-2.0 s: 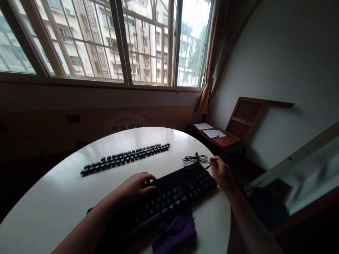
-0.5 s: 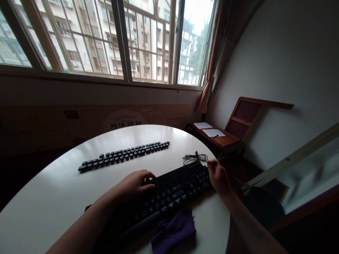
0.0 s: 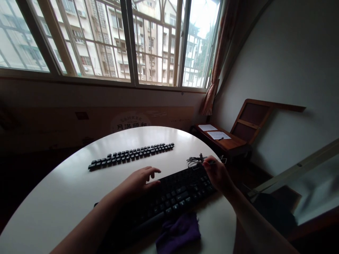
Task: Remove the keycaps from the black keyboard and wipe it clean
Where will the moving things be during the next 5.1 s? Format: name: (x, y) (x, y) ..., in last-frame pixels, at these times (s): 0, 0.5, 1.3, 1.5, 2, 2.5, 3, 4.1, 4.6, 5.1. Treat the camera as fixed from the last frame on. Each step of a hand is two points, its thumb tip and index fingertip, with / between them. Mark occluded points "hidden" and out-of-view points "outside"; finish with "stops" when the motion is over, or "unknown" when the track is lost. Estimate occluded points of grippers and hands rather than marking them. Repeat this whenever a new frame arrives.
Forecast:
black keycap: (199, 164) (145, 160) (147, 155) (147, 155) (156, 144) (174, 146) (174, 148) hidden (174, 148) (175, 149)
left hand: (159, 182)/(161, 174) (151, 163)/(149, 161) (147, 159)/(147, 154) (148, 160)/(148, 154) (148, 163)/(143, 149) (150, 172)/(152, 165) (150, 173)/(153, 169) (151, 174)/(153, 175) stops
right hand: (203, 163)/(204, 168) (146, 162)/(150, 163) (158, 134)/(157, 144) (156, 146)/(149, 152) (160, 148)/(156, 146) (175, 147)/(175, 144) (175, 150)/(176, 148) unknown

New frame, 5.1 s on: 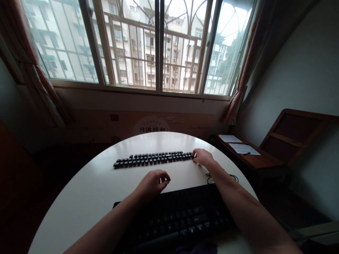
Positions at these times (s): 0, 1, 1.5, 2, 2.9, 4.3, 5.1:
wire keycap puller: hidden (248, 149) (128, 223) (127, 212) (126, 221) (197, 181) (186, 195)
black keycap: hidden hidden hidden hidden hidden (154, 163) (115, 172)
left hand: (168, 182)/(170, 183) (158, 178)/(149, 186) unknown
right hand: (193, 158)/(194, 156) (259, 111)/(227, 143) (119, 241)/(121, 237) (121, 211)/(123, 217) (110, 237)/(117, 232) (191, 181)/(192, 185) (180, 199)/(184, 202)

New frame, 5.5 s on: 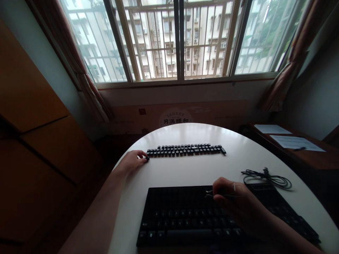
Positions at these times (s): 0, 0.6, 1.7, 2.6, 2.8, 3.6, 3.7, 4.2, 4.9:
wire keycap puller: (219, 192) (218, 193) (205, 199) (166, 206) (163, 215) (208, 179) (211, 175) (206, 181) (214, 180)
black keycap: hidden hidden hidden hidden hidden (196, 193) (197, 185) (196, 184) (155, 155)
left hand: (147, 160)/(147, 157) (147, 158)/(148, 157) (179, 167)/(173, 172) (187, 180)/(177, 183) (187, 181)/(177, 183) (183, 170)/(181, 173) (188, 174)/(188, 172) (192, 187)/(197, 184) (158, 153)/(163, 150)
right hand: (213, 197)/(216, 201) (212, 199)/(216, 201) (196, 202)/(199, 206) (159, 215)/(161, 214) (156, 224)/(159, 221) (200, 180)/(203, 184) (204, 178)/(206, 180) (201, 189)/(202, 188) (208, 181)/(209, 183)

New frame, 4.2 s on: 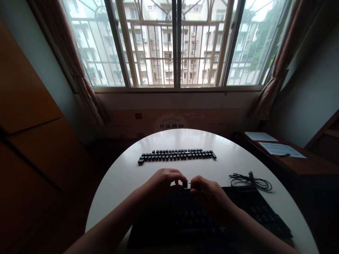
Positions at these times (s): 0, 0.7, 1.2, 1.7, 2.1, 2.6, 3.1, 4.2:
wire keycap puller: (195, 183) (202, 182) (202, 185) (201, 187) (201, 189) (200, 190) (200, 190) (169, 198)
black keycap: (185, 184) (150, 157) (149, 167) (146, 164) stops
left hand: (183, 189)/(188, 187) (153, 157)/(157, 154) (148, 169)/(151, 166) (146, 165)/(149, 163) (146, 164)/(149, 161) (146, 163)/(148, 160) (141, 156)/(141, 152) (182, 183)/(173, 187)
right hand: (191, 190)/(192, 190) (197, 183)/(198, 185) (196, 189)/(198, 191) (195, 193)/(198, 194) (195, 195)/(197, 196) (195, 196)/(198, 197) (194, 195)/(197, 198) (162, 201)/(164, 206)

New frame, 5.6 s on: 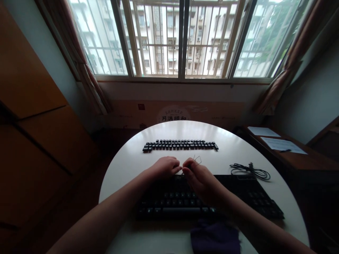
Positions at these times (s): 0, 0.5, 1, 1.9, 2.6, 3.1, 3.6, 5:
wire keycap puller: (188, 168) (200, 166) (205, 161) (204, 163) (204, 163) (204, 163) (199, 168) (176, 190)
black keycap: (179, 180) (190, 167) (170, 155) (155, 151) (152, 148) (152, 149) hidden (154, 150)
left hand: (181, 168)/(176, 171) (188, 172)/(188, 169) (176, 158)/(177, 158) (154, 152)/(156, 151) (153, 151)/(155, 147) (153, 151)/(155, 148) (165, 149)/(164, 149) (184, 169)/(182, 172)
right hand: (183, 171)/(183, 175) (193, 169)/(194, 170) (198, 164)/(199, 165) (198, 165)/(200, 167) (198, 166)/(199, 168) (197, 166)/(199, 168) (192, 171)/(193, 175) (170, 195)/(172, 196)

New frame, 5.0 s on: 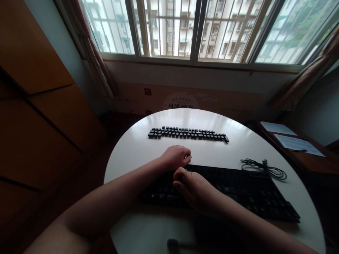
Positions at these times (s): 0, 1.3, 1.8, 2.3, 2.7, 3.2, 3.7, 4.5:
wire keycap puller: (181, 179) (210, 157) (209, 155) (212, 154) (212, 156) (212, 155) (212, 156) (200, 163)
black keycap: hidden (198, 158) (193, 156) (164, 132) (164, 138) (163, 136) (162, 135) (165, 135)
left hand: (190, 158)/(187, 160) (198, 161)/(200, 156) (194, 159)/(196, 156) (165, 133)/(168, 132) (164, 140)/(166, 139) (162, 137)/(164, 136) (162, 136)/(163, 135) (188, 148)/(183, 153)
right hand: (175, 183)/(176, 184) (205, 159)/(205, 160) (203, 158)/(203, 160) (205, 157)/(207, 159) (204, 159)/(206, 161) (204, 159)/(207, 161) (204, 159)/(207, 162) (194, 166)/(194, 169)

